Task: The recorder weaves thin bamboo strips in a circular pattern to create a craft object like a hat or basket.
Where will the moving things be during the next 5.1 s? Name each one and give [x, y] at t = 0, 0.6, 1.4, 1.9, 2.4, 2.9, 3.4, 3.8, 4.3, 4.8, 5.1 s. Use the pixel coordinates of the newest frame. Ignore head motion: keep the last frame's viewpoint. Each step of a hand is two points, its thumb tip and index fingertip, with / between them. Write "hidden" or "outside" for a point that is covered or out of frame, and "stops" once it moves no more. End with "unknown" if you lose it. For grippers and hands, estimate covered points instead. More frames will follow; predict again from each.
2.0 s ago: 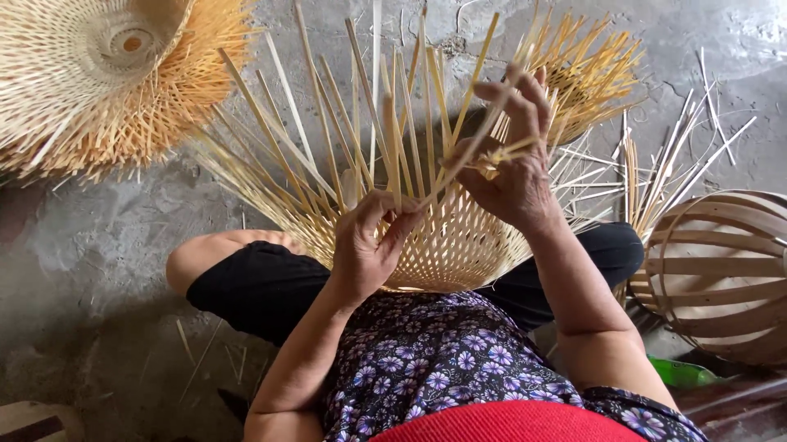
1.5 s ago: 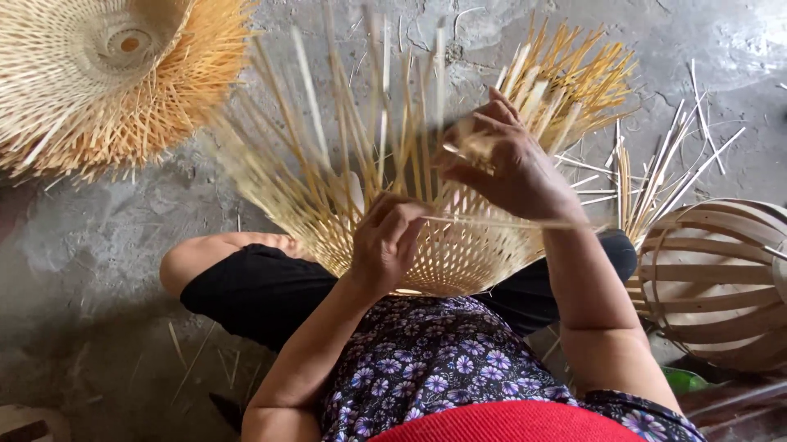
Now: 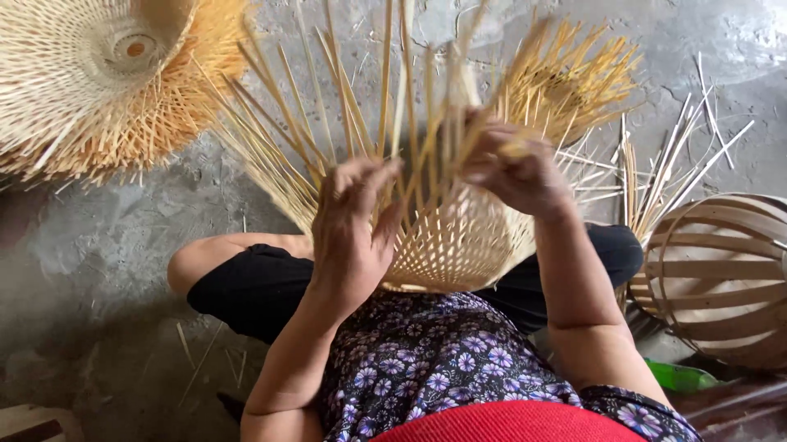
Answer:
left hand: [405, 199]/[390, 159] [418, 211]/[414, 203] [441, 219]/[445, 220] [440, 207]/[430, 201] [428, 206]/[425, 204] [378, 186]/[372, 154] [401, 200]/[395, 168] [416, 200]/[397, 172] [406, 198]/[401, 184] [424, 208]/[421, 209] [435, 215]/[428, 213]
right hand: [467, 177]/[492, 177] [481, 156]/[479, 155] [462, 179]/[469, 161] [459, 189]/[470, 178] [459, 156]/[472, 158] [461, 152]/[470, 156] [453, 158]/[458, 146] [451, 160]/[463, 157] [452, 148]/[460, 148] [451, 172]/[461, 139] [443, 187]/[444, 172]

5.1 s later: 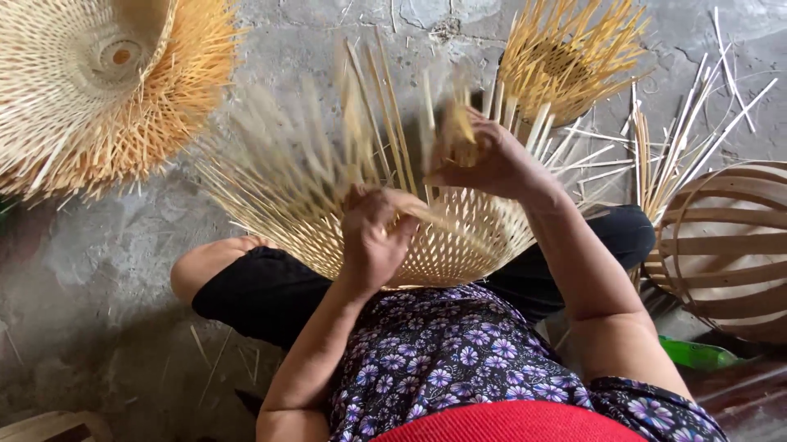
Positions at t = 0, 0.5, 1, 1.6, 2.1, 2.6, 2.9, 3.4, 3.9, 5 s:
wide woven bamboo basket: [396, 211] [401, 211] [393, 211] [395, 210] [394, 212] [392, 211] [392, 210] [398, 212] [372, 194] [372, 218]
left hand: [425, 210]/[417, 209] [421, 211]/[407, 210] [426, 214]/[424, 214] [418, 206]/[405, 205] [421, 213]/[420, 217] [420, 203]/[409, 200] [418, 207]/[408, 199] [378, 203]/[361, 170] [397, 219]/[362, 185] [402, 204]/[390, 204]
right hand: [430, 180]/[431, 165] [437, 178]/[450, 156] [440, 169]/[459, 163] [432, 178]/[441, 169] [431, 177]/[439, 153] [431, 186]/[431, 175] [423, 166]/[442, 144] [440, 167]/[457, 171] [516, 150]/[502, 156] [441, 144]/[454, 144]

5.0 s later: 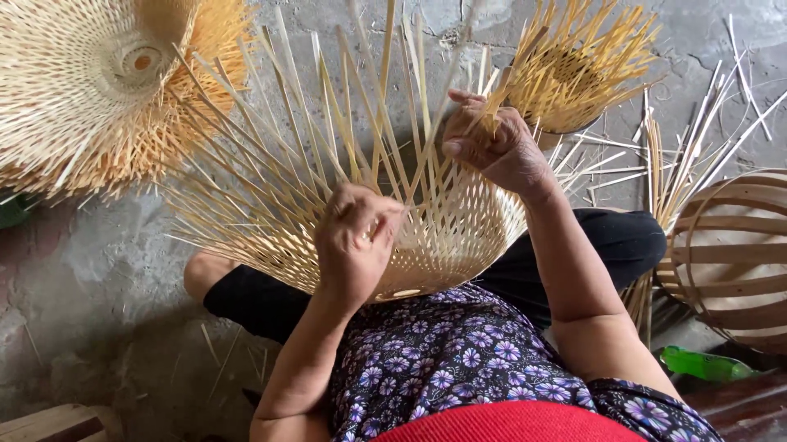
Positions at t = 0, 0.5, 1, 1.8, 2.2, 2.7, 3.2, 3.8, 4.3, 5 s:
wide woven bamboo basket: [375, 221] [374, 222] [376, 222] [374, 222] [408, 232] [438, 222] [384, 214] [381, 221] [380, 214] [386, 216]
left hand: [405, 207]/[392, 207] [427, 222]/[422, 216] [429, 219]/[425, 215] [422, 198]/[411, 201] [422, 220]/[428, 201] [418, 213]/[424, 214] [408, 208]/[399, 210] [417, 234]/[406, 228] [420, 223]/[412, 201] [431, 222]/[420, 229]
right hand: [442, 149]/[455, 149] [444, 169]/[440, 155] [444, 182]/[445, 164] [424, 184]/[435, 174] [470, 179]/[442, 163] [415, 188]/[421, 181] [430, 177]/[429, 162] [440, 161]/[446, 168] [442, 145]/[447, 151] [445, 188]/[459, 162]

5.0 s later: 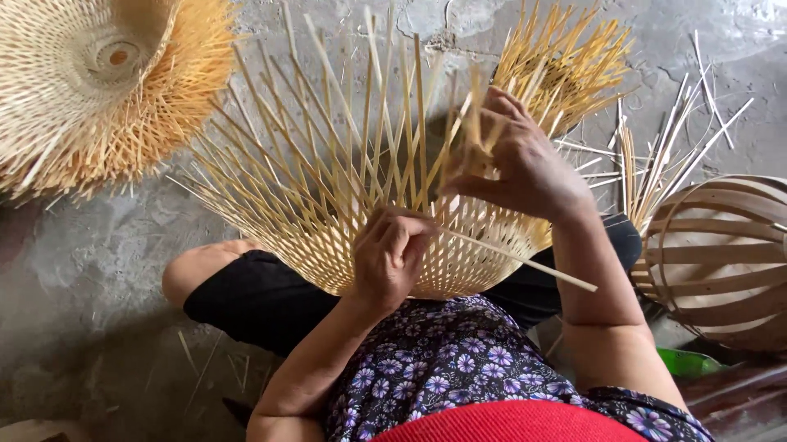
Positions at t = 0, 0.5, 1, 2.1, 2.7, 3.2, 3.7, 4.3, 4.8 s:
left hand: [433, 225]/[423, 232] [427, 213]/[411, 208] [427, 223]/[421, 215] [395, 187]/[385, 170] [412, 192]/[409, 179] [416, 190]/[405, 195] [439, 238]/[422, 209] [440, 236]/[403, 208] [442, 241]/[407, 212]
right hand: [447, 191]/[460, 165] [439, 206]/[439, 198] [438, 163]/[447, 163] [436, 167]/[453, 159] [422, 187]/[435, 165] [418, 161]/[427, 154] [442, 161]/[447, 123] [438, 155]/[431, 153] [433, 152]/[432, 131]

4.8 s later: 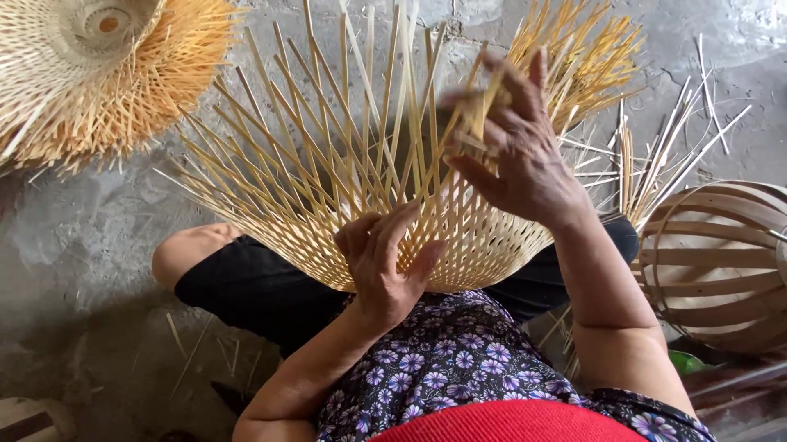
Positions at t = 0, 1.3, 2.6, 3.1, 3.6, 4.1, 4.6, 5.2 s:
wide woven bamboo basket: [387, 209] [365, 211] [349, 217] [354, 214] [356, 211] [607, 192] [662, 34] outside
left hand: [445, 243]/[413, 211] [439, 238]/[416, 217] [438, 236]/[405, 209] [441, 237]/[413, 214] [442, 238]/[417, 216] [436, 259]/[423, 243] [402, 260]/[393, 242] [384, 283]/[379, 277]
right hand: [443, 153]/[444, 130] [440, 139]/[449, 132] [430, 148]/[435, 127] [440, 125]/[432, 107] [438, 135]/[448, 127] [463, 135]/[467, 132] outside [85, 117]/[25, 85]

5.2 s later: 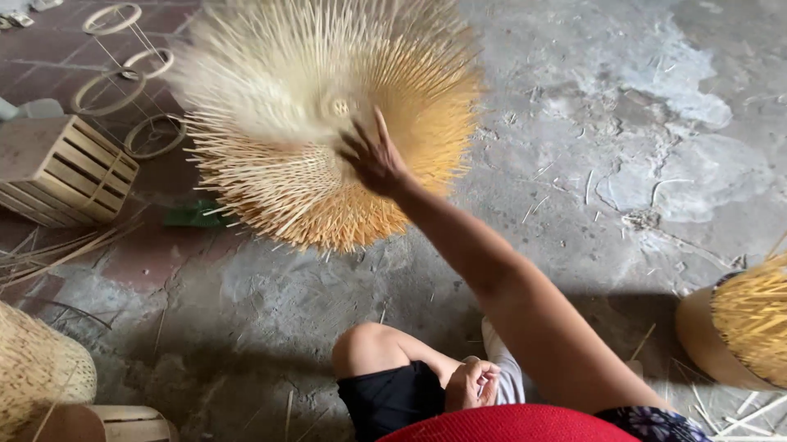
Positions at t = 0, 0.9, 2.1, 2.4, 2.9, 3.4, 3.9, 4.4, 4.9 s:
wide woven bamboo basket: [332, 86] [652, 115] stops
golden woven bamboo piece: [756, 313] outside [616, 295] [606, 300] [635, 285] [654, 298] [679, 315] [712, 338] [652, 276]
dark round pot: [719, 334] [721, 332] [629, 338] [613, 342] [520, 317] [540, 334] [207, 399] [207, 435] [237, 393]
left hand: [486, 364]/[484, 357] [556, 365]/[560, 349] [526, 312]/[528, 293] [516, 310]/[524, 303] [485, 329]/[478, 336] [456, 331]/[450, 313] outside outside [294, 317]/[281, 309]
right hand: [347, 168]/[332, 145] [728, 339]/outside [563, 352]/[580, 315] [544, 311]/[548, 298] [607, 306]/[606, 286] [549, 305]/[541, 287] [520, 323]/[513, 308] [505, 285]/[503, 276] [696, 290]/[690, 291]

